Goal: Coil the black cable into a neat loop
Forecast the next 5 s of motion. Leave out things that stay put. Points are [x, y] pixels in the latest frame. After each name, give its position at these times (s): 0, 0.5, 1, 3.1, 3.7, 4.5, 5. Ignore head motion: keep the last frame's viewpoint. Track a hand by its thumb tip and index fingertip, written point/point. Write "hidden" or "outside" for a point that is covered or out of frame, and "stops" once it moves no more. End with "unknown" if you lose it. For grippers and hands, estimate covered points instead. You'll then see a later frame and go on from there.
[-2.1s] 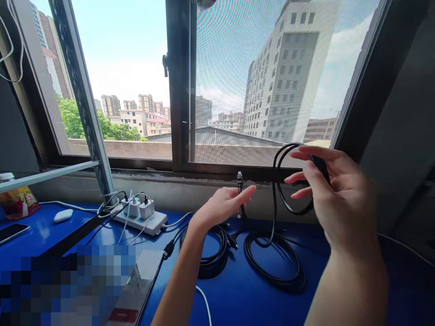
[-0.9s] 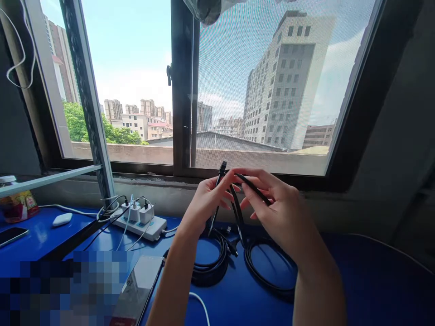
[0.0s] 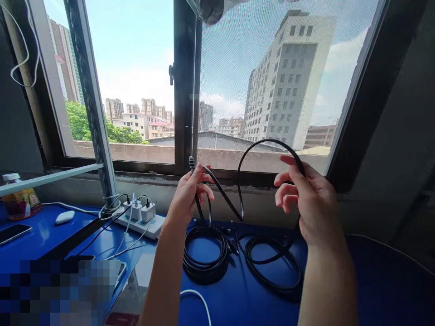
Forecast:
black cable: [240, 186] [247, 187] [238, 187] [289, 182] [265, 196] [269, 196] [265, 205]
left hand: [201, 163]/[212, 168] [187, 161]/[197, 175] [174, 161]/[184, 167] unknown
right hand: [286, 160]/[274, 161] [295, 157]/[281, 150] [308, 153]/[288, 149] [379, 154]/[369, 139] [263, 173]/[262, 157] [275, 168]/[276, 154] [262, 180]/[263, 160]

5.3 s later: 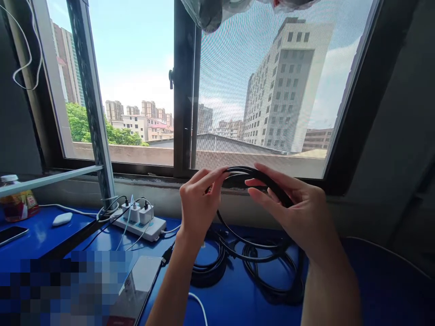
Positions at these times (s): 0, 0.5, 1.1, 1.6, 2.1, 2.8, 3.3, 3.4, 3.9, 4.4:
black cable: [257, 210] [259, 197] [257, 185] [288, 196] [259, 192] [247, 182] [233, 195] [232, 196] stops
left hand: [227, 173]/[231, 169] [233, 178]/[218, 161] [220, 174]/[210, 198] [259, 211]/[264, 243] [256, 218]/[276, 273] [226, 174]/[226, 178] [226, 180]/[221, 183] [225, 177]/[220, 186] [218, 168]/[207, 193] [227, 173]/[212, 191]
right hand: [248, 188]/[250, 164] [265, 184]/[268, 160] [270, 176]/[266, 172] [298, 172]/[296, 166] [270, 177]/[267, 179] [258, 175]/[256, 175] [236, 181]/[242, 168] [237, 179]/[241, 169] [238, 179]/[238, 175] [239, 175]/[240, 172]

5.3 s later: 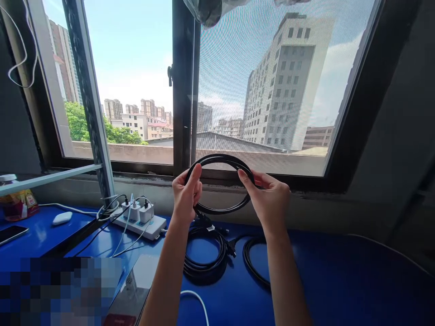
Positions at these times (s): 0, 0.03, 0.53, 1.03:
black cable: [220, 184] [220, 184] [224, 189] [217, 194]
right hand: [239, 169]/[242, 171] [238, 170]/[241, 172] [235, 170]/[229, 188] [234, 176]/[231, 166]

